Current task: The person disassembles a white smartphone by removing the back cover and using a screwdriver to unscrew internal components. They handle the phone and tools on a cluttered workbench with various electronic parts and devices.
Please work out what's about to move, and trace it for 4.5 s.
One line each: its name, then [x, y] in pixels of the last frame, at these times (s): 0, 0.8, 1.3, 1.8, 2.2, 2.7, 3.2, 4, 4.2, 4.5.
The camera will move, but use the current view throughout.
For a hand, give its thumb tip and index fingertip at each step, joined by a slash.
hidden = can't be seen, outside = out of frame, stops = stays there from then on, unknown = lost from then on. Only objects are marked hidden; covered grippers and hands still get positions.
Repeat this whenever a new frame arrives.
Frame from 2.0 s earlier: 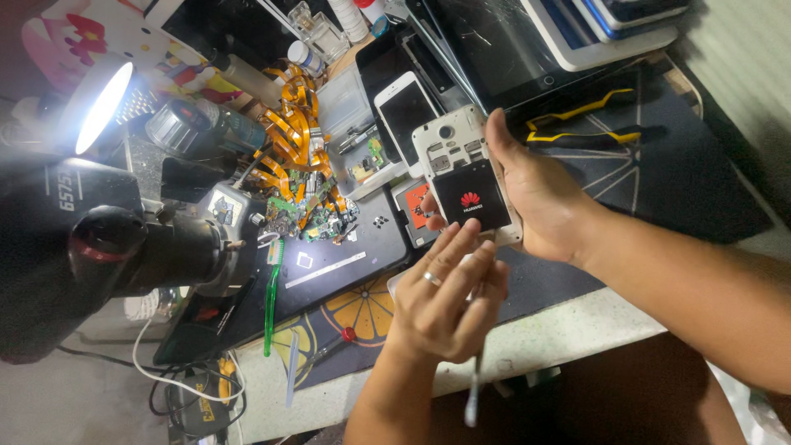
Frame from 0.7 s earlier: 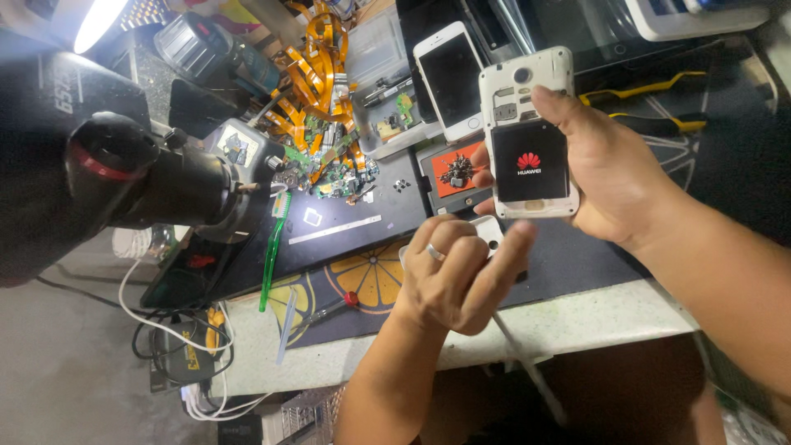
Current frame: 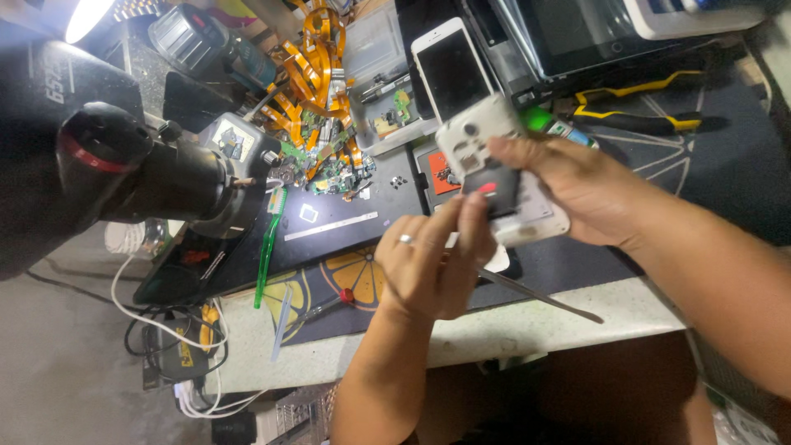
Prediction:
white Huawei phone with open back: [501, 171] [499, 159] [511, 155] [513, 143] [530, 137] [518, 143] [512, 148] [494, 155] stops
black Huawei battery: [491, 193] [351, 288] [355, 286] stops
thin metal pry tool: [531, 294] [375, 334] [394, 320] [426, 349] [397, 289] [361, 213] [362, 188] [384, 187] [400, 199] [413, 209]
left hand: [481, 210]/[479, 190] [344, 299]/[336, 281] [358, 298]/[355, 289] [406, 275]/[381, 273] [414, 196]/[426, 217] [393, 171]/[423, 198] [401, 157]/[431, 182] [438, 171]/[464, 167] [452, 176]/[468, 165] [462, 182]/[471, 172]
right hand: [500, 142]/[476, 169] [521, 112]/[472, 115] [542, 109]/[481, 116] [568, 80]/[475, 116] [596, 47]/[491, 98] [562, 60]/[482, 108] [548, 72]/[477, 113] [479, 182]/[469, 161] [478, 176]/[472, 163] [483, 175]/[487, 164]

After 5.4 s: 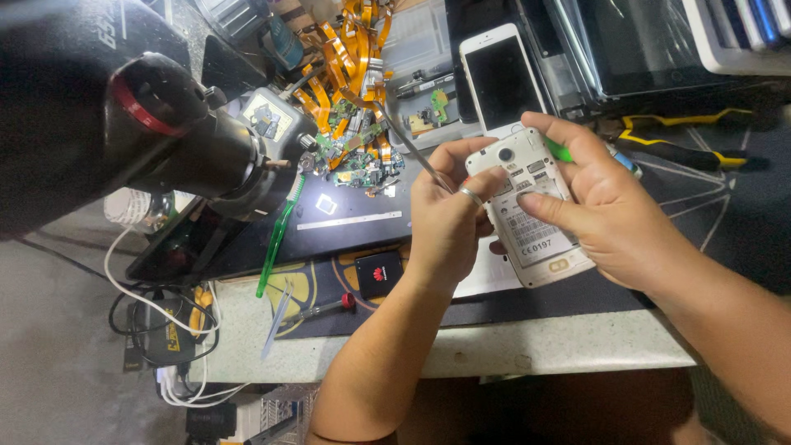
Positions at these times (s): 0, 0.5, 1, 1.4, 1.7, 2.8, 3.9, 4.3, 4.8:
white Huawei phone with open back: [529, 208] [538, 201] [538, 202] [545, 200] [546, 200] [541, 212] [534, 207] [544, 212] [545, 213]
thin metal pry tool: [414, 151] [422, 146] [421, 145] [430, 217] [312, 274] [343, 285] [345, 265] stops
red-capped precision screwdriver: [321, 309] [321, 309] [321, 309] [321, 309] [321, 309] [321, 309] [398, 168] [406, 165] [438, 181]
left hand: [496, 170]/[493, 146] [488, 181]/[506, 139] [490, 179]/[503, 137] [391, 242]/[398, 223] [302, 288]/[303, 276] [304, 331]/[304, 311] [441, 180]/[384, 146] [452, 178]/[338, 150] [469, 183]/[403, 171]
right hand: [525, 200]/[521, 122] [536, 188]/[531, 119] [535, 191]/[529, 121] [543, 194]/[529, 119] [539, 191]/[528, 120] [533, 205]/[519, 133] [528, 193]/[530, 155] [521, 181]/[511, 147] [517, 185]/[507, 155]

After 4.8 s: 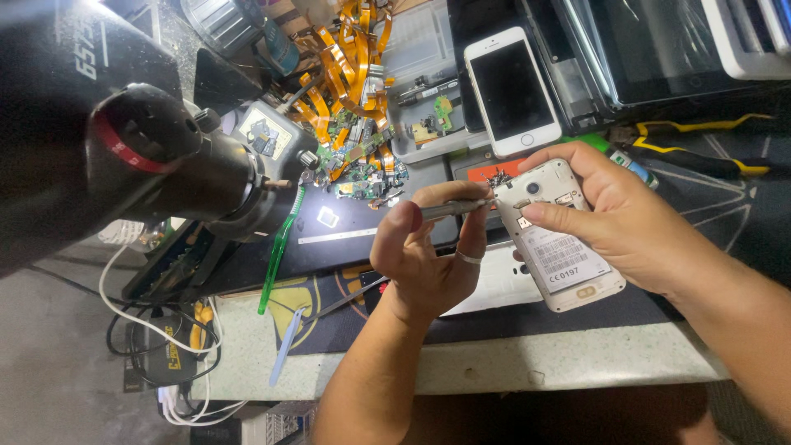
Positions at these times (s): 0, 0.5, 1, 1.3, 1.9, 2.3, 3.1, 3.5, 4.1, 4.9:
white Huawei phone with open back: [557, 235] [553, 234] [543, 234] [543, 235] [545, 238] [546, 236] [540, 238] [542, 234] [542, 237] [551, 243]
red-capped precision screwdriver: [445, 209] [463, 227] [461, 240] [460, 238] [468, 246] [464, 229] [458, 235] [464, 233] [457, 230] [433, 213]
left hand: [478, 208]/[409, 208] [490, 213]/[457, 231] [488, 233]/[453, 259] [488, 226]/[447, 256] [497, 253]/[468, 264] [470, 245]/[446, 252] [474, 227]/[435, 262] [481, 225]/[446, 259] [480, 221]/[439, 250] [467, 216]/[384, 223]
right hand: [527, 207]/[516, 172] [525, 211]/[513, 183] [530, 211]/[520, 184] [531, 211]/[521, 182] [528, 215]/[521, 189] [530, 211]/[524, 183] [522, 212]/[514, 183] stops

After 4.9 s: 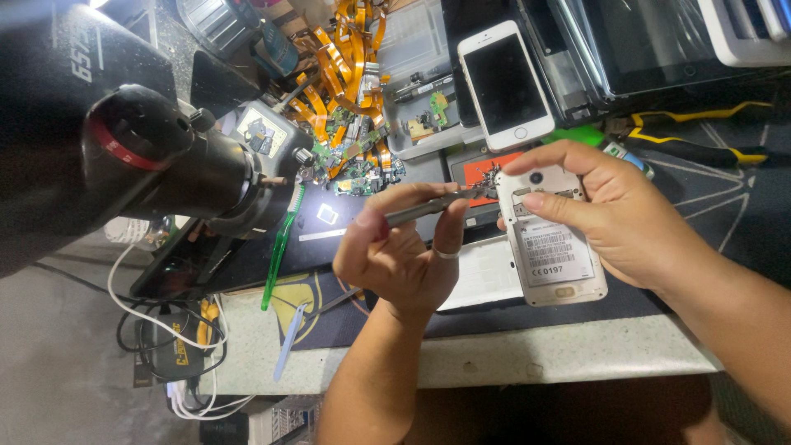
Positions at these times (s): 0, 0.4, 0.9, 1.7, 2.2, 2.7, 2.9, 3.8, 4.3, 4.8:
white Huawei phone with open back: [549, 235] [548, 235] [545, 235] [557, 221] [553, 222] [556, 220] [558, 218] [554, 223] [551, 226] [553, 217]
red-capped precision screwdriver: [426, 208] [428, 199] [432, 193] [490, 234] [495, 227] [487, 226] stops
left hand: [462, 210]/[377, 218] [465, 208]/[373, 193] [472, 202]/[381, 178] [505, 231]/[484, 234] [498, 226]/[495, 219] [503, 234]/[475, 222] [509, 233]/[474, 235] [504, 231]/[475, 231] [495, 235]/[462, 238] [498, 234]/[469, 241]
right hand: [526, 200]/[510, 172] [521, 201]/[512, 193] [526, 192]/[508, 182] [545, 179]/[534, 139] [540, 184]/[530, 145] [542, 182]/[534, 143] [543, 182]/[535, 142] [534, 187]/[522, 156] [531, 193]/[512, 182] [531, 209]/[511, 191]

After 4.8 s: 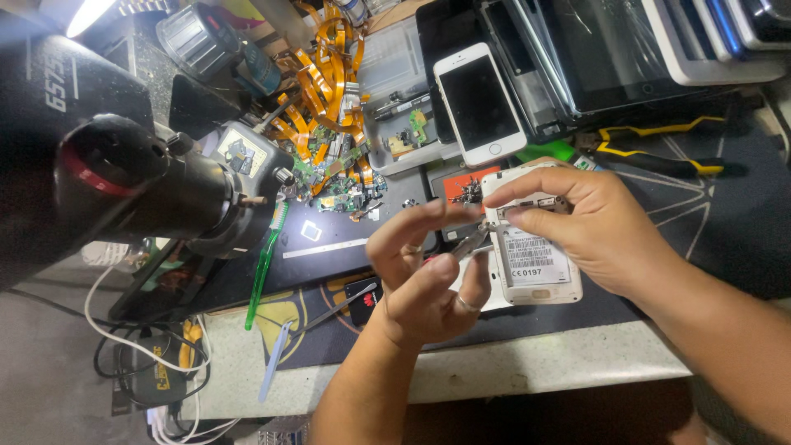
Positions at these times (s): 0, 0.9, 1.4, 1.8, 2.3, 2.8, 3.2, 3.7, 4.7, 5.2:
white Huawei phone with open back: [531, 231] [536, 230] [533, 238] [532, 237] [514, 228] [514, 246] [516, 251] [514, 254] stops
red-capped precision screwdriver: [465, 247] [419, 220] [430, 221] [427, 222] [413, 262] [429, 266] [448, 268] [451, 260] [441, 245] [447, 252]
left hand: [478, 249]/[445, 258] [448, 230]/[356, 217] [456, 230]/[378, 201] [453, 231]/[370, 206] [439, 251]/[358, 284] [454, 248]/[398, 290] [479, 256]/[442, 286] [478, 247]/[429, 269] [461, 244]/[417, 267] [473, 247]/[437, 281]
right hand: [510, 223]/[491, 207] [504, 217]/[492, 207] [502, 219]/[489, 215] [513, 213]/[491, 186] [507, 224]/[492, 187] [493, 250]/[472, 206] [495, 250]/[473, 211] [491, 253]/[469, 216] stops

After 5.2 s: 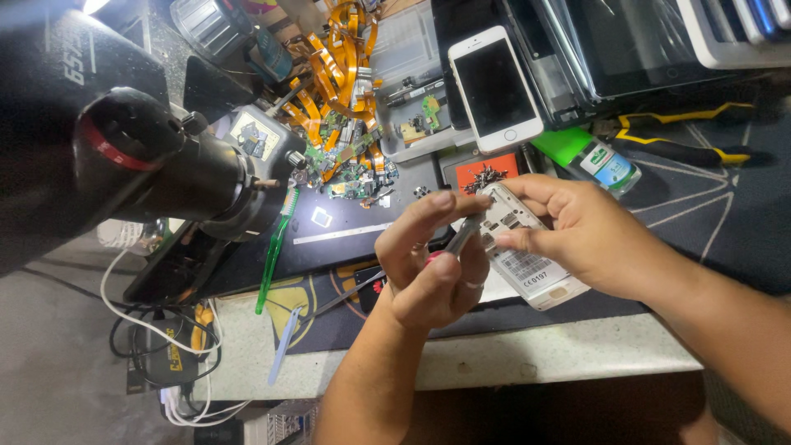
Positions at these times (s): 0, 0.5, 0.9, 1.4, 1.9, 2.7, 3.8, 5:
white Huawei phone with open back: [525, 246] [526, 241] [534, 227] [535, 223] [531, 222] [521, 228] [513, 228] [517, 237]
red-capped precision screwdriver: [460, 237] [433, 226] [403, 209] [421, 213] [425, 218] [469, 247] [497, 277] [487, 254]
left hand: [486, 234]/[450, 267] [469, 223]/[401, 246] [436, 213]/[345, 214] [457, 213]/[374, 205] [458, 220]/[372, 223] [499, 240]/[452, 261] [511, 308]/[511, 289] [506, 240]/[469, 284]
right hand: [501, 241]/[478, 201] [505, 235]/[482, 197] [516, 213]/[496, 193] [521, 200]/[509, 197] [525, 202]/[517, 144] [517, 219]/[508, 181] [521, 222]/[505, 180] [510, 223]/[496, 185]

